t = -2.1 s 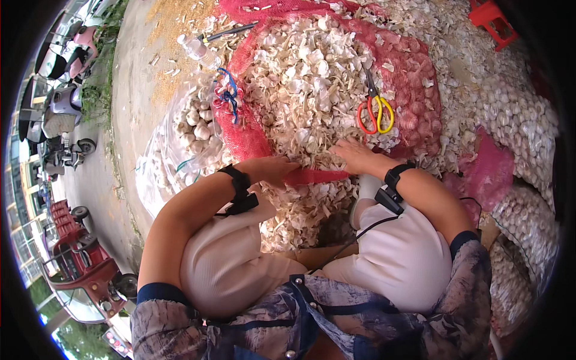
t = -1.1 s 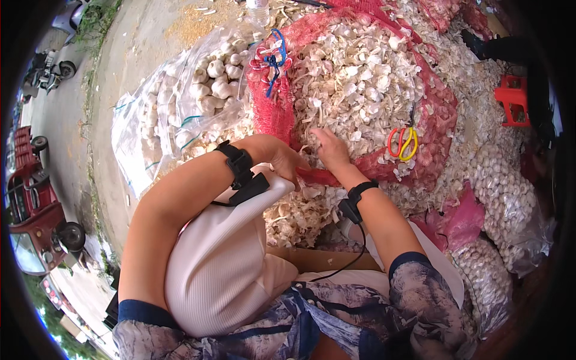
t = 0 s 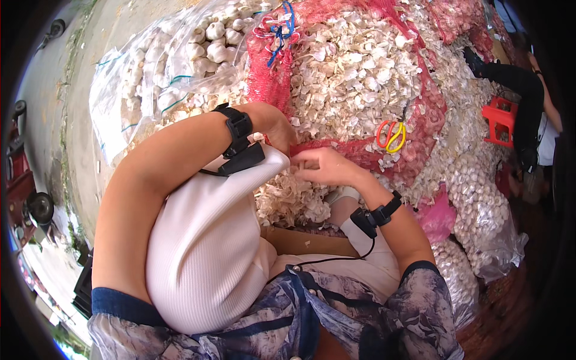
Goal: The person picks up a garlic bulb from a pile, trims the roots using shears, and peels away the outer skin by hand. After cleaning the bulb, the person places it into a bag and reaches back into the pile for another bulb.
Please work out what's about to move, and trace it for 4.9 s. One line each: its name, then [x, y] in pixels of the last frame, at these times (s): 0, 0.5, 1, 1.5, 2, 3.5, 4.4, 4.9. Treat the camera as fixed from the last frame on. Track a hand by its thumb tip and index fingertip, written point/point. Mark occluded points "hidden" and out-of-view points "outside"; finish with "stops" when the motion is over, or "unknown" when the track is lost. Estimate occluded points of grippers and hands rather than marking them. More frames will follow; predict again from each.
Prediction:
right hand: [300, 168]/[296, 164] [293, 111]/[303, 85] [337, 97]/[330, 104] [343, 111]/[334, 105] [319, 150]/[315, 123] [324, 135]/[332, 107] [324, 170]/[322, 160] [321, 108]/[328, 94]

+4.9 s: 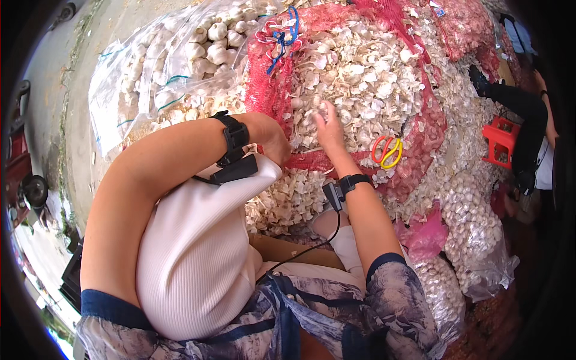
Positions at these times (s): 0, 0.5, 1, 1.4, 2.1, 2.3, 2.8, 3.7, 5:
shears with orange and yellow handles: [390, 148] [390, 148] [390, 148] [390, 148] [390, 148] [390, 148] [390, 148] [390, 148] [402, 148]
red mesh sack of garlic: [347, 94] [346, 94] [346, 95] [347, 96] [347, 96] [343, 96] [347, 96] [373, 93] [352, 92]
left hand: [275, 179]/[274, 166] [273, 179]/[272, 166] [274, 180]/[277, 164] [275, 181]/[280, 164] [280, 182]/[280, 166] [276, 185]/[274, 169] [280, 182]/[277, 168] [356, 110]/[364, 104] [291, 109]/[298, 88]
right hand: [317, 117]/[325, 102] [320, 146]/[326, 123] [341, 108]/[338, 104] [358, 113]/[358, 107] [308, 129]/[312, 119] [328, 112]/[329, 110] [348, 117]/[342, 112] [378, 154]/[380, 141] [377, 139]/[386, 132]

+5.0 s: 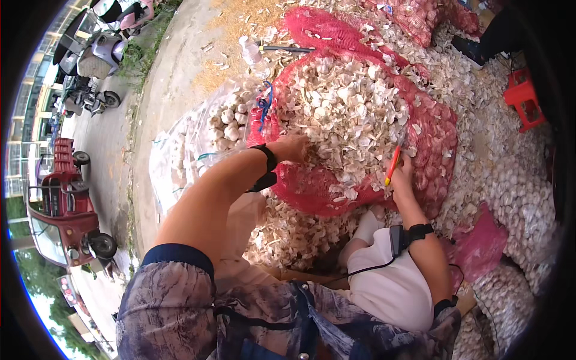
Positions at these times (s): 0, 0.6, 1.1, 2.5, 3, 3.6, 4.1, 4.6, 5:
shears with orange and yellow handles: [395, 159] [361, 138] [388, 142] [353, 144] [360, 157] [384, 190] [402, 200] [389, 166] [393, 193]
red mesh sack of garlic: [356, 130] [356, 130] [356, 130] [356, 130] [356, 130] [349, 128] [347, 123] [336, 120] [329, 123]
garlic bulb: hidden [345, 145] [373, 140] [341, 150] [300, 136] [291, 169] [288, 133] [267, 121] [249, 125]
left hand: [302, 161]/[305, 142] [338, 150]/[344, 149] [302, 175]/[304, 169] [333, 149]/[335, 156] [319, 151]/[317, 154] [290, 188]/[292, 182] [293, 145]/[293, 122] [278, 127]/[278, 126] [259, 126]/[258, 128]
right hand: [385, 162]/[396, 152] [343, 155]/[358, 127] [382, 136]/[383, 128] [339, 152]/[348, 135] [347, 168]/[351, 149] [373, 186]/[380, 180] [397, 199]/[399, 197] [379, 162]/[380, 165] [385, 194]/[383, 191]

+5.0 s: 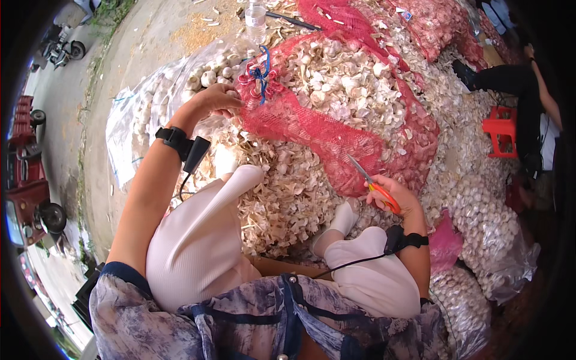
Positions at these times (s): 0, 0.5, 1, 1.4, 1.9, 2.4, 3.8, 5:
shears with orange and yellow handles: [377, 189] [382, 169] [383, 194] [382, 164] [341, 162] [335, 166] [365, 147] [480, 234]
garlic bulb: hidden hidden hidden [294, 107] [293, 107] [313, 137] [338, 134] [465, 222]
left hand: [244, 97]/[241, 99] [210, 55]/[214, 57] [296, 126]/[299, 109] [299, 80]/[314, 100] [286, 88]/[307, 104] [309, 110]/[325, 139] [339, 126]/[343, 126] [473, 208]/[466, 204]
right hand: [369, 190]/[365, 185] [380, 157]/[375, 159] [381, 201]/[373, 192] [387, 186]/[367, 156] [322, 174]/[340, 140] [318, 173]/[335, 143] [351, 144]/[354, 128] [483, 236]/[494, 181]

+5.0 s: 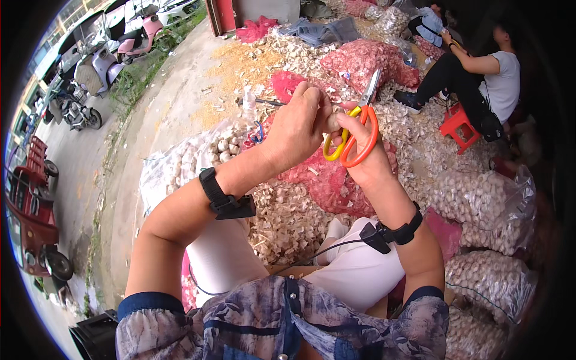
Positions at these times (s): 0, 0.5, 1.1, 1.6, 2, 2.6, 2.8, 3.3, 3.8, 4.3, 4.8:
garlic bulb: [334, 120] [341, 109] [331, 114] [327, 131] [331, 135] [325, 119] [338, 119] [337, 120] [330, 122] [331, 117] [330, 117]
left hand: [324, 109]/[321, 110] [317, 101]/[312, 98] [324, 120]/[330, 120] [322, 122]/[326, 114] [319, 129]/[321, 124] [312, 112]/[309, 112] [316, 113]/[314, 115] [299, 114]/[298, 113] [323, 129]/[319, 118] [323, 124]/[324, 114] [319, 121]/[322, 114]
right hand: [342, 117]/[347, 106] [358, 110]/[359, 105] [348, 113]/[348, 103] [339, 124]/[338, 112] [335, 129]/[336, 116] [342, 122]/[341, 108] [335, 120]/[339, 107] [343, 122]/[338, 110] [338, 122]/[331, 117] [341, 117]/[328, 116] [347, 115]/[330, 119]

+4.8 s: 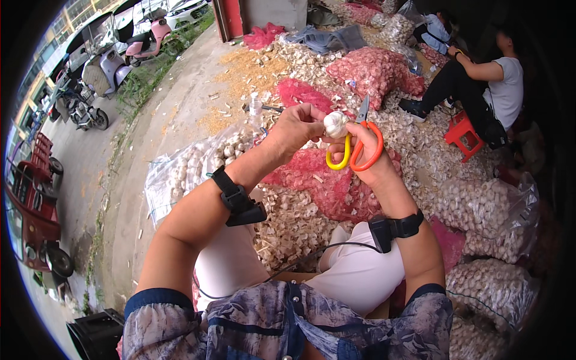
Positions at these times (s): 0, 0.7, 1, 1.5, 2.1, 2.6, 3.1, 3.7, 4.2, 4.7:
shears with orange and yellow handles: [357, 137] [355, 133] [345, 136] [366, 141] [393, 152] [391, 154] [388, 157] [366, 153] [348, 162] [340, 158]
garlic bulb: [336, 124] [334, 134] [327, 134] hidden hidden hidden hidden hidden hidden hidden
garlic bulb: hidden hidden hidden hidden hidden hidden hidden [320, 133] [303, 113] [317, 125]
left hand: [324, 128]/[327, 122] [324, 128]/[324, 123] [333, 143]/[332, 135] [245, 133]/[243, 137] [304, 146]/[308, 127] [304, 205]/[307, 207] [307, 185]/[312, 180] [326, 131]/[329, 132] [300, 99]/[312, 113] [314, 113]/[323, 129]
right hand: [352, 123]/[335, 127] [342, 133]/[345, 116] [333, 138]/[337, 119] [358, 134]/[359, 126] [393, 138]/[389, 137] unknown

